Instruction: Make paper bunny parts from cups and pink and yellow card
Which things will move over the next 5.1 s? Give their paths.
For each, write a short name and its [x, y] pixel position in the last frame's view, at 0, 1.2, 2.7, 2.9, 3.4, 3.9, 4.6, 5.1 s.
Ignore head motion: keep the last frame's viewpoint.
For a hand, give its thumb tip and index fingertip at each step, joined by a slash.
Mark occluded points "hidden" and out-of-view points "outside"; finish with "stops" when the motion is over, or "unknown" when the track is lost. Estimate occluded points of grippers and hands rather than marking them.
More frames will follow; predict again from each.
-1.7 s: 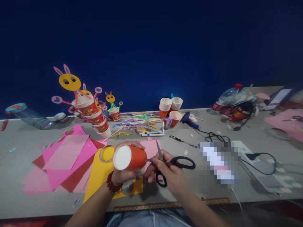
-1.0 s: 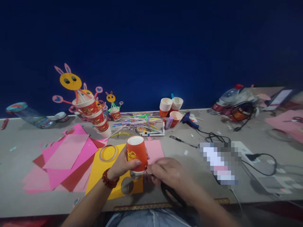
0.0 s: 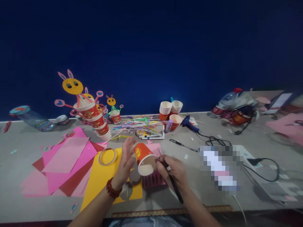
red paper cup: [144, 158] hidden [143, 162] [143, 161] [141, 162] [137, 153] stops
black-handled scissors: [170, 177] [169, 191] [167, 182] [166, 180] [165, 181] [162, 171] stops
right hand: [165, 161]/[167, 170] [157, 177]/[152, 171] [157, 170]/[152, 170] [157, 168]/[153, 167] [156, 169]/[156, 175] [159, 161]/[156, 168] [157, 161]/[156, 169] [157, 160]/[155, 168]

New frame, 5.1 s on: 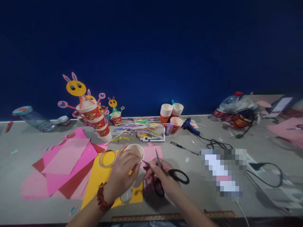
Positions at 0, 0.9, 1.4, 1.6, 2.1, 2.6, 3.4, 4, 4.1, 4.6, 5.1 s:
red paper cup: [136, 154] [136, 154] [137, 152] [136, 151] [139, 150] [146, 150] [141, 146] [139, 148] [139, 146] [136, 147] [140, 147]
black-handled scissors: [162, 172] [161, 172] [162, 171] [161, 170] [160, 171] [160, 181] [160, 176] [160, 176] [159, 176] [159, 171] [165, 169]
left hand: [145, 164]/[150, 164] [146, 163]/[150, 163] [145, 162]/[150, 161] [145, 162]/[150, 160] [144, 161]/[149, 161] [143, 162]/[144, 160] [147, 161]/[146, 162] [143, 160]/[142, 161] [143, 160]/[142, 160] [147, 163]/[145, 162] [144, 161]/[140, 153]
right hand: [158, 163]/[156, 170] [157, 163]/[156, 171] [157, 161]/[156, 168] [158, 159]/[156, 166] [155, 161]/[153, 167] [152, 166]/[151, 172] [151, 165]/[151, 172] [150, 166]/[149, 171] [150, 166]/[149, 172] [154, 160]/[154, 167] [159, 161]/[159, 168]

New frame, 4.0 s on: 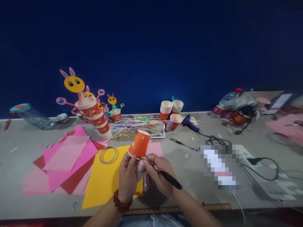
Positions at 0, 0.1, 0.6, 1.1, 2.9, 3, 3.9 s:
red paper cup: [140, 144] [139, 142] [136, 144] [141, 144] hidden [129, 161] [136, 160]
black-handled scissors: [160, 172] [159, 172] [160, 166] [165, 165] [160, 171] [161, 172] [168, 188]
left hand: [143, 157]/[142, 157] [144, 156]/[142, 156] [148, 159]/[146, 158] [144, 157]/[141, 149] unknown
right hand: [151, 162]/[150, 167] [151, 162]/[150, 167] [154, 156]/[154, 163] [159, 157]/[160, 164] [153, 161]/[152, 169] [153, 164]/[154, 172] [154, 176]/[152, 180]

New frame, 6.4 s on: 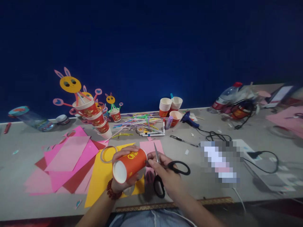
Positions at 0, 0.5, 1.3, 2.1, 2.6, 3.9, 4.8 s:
black-handled scissors: [162, 167] [162, 166] [164, 170] [163, 167] [161, 166] [165, 175] [168, 171]
right hand: [156, 160]/[155, 161] [155, 161]/[157, 168] [152, 169]/[156, 175] [158, 159]/[156, 163] [156, 158]/[154, 157] [152, 175]/[157, 179] [160, 163]/[161, 171]

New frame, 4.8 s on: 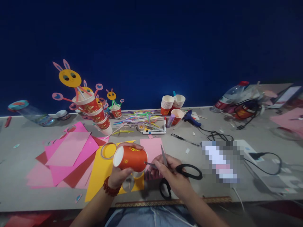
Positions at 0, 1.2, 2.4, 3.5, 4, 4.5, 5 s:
black-handled scissors: [169, 170] [165, 166] [167, 166] [170, 166] [171, 180] [169, 175] [167, 170]
right hand: [162, 161]/[162, 170] [156, 163]/[164, 174] [161, 154]/[158, 162] [159, 165]/[159, 170] [158, 175]/[152, 175] [159, 172]/[154, 174] [158, 165]/[155, 173]

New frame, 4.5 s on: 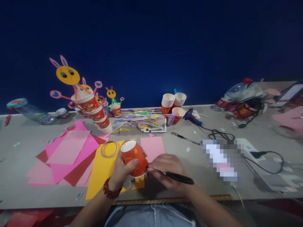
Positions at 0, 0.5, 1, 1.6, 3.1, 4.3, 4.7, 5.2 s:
red paper cup: [134, 158] [132, 158] [129, 157] [132, 156] [129, 166] [128, 168] [129, 164] [130, 160]
black-handled scissors: [169, 175] [168, 169] [168, 161] stops
left hand: [146, 159]/[148, 153] [147, 165]/[141, 148] [141, 160]/[139, 147] [137, 155]/[144, 150] [148, 177]/[135, 153] [145, 174]/[132, 156] [145, 168]/[137, 152] [140, 164]/[141, 149]
right hand: [160, 171]/[154, 174] [159, 164]/[155, 172] [161, 159]/[160, 165] [160, 162]/[157, 170] [160, 159]/[160, 167] [158, 160]/[157, 168] [158, 162]/[157, 171] [159, 164]/[162, 176]

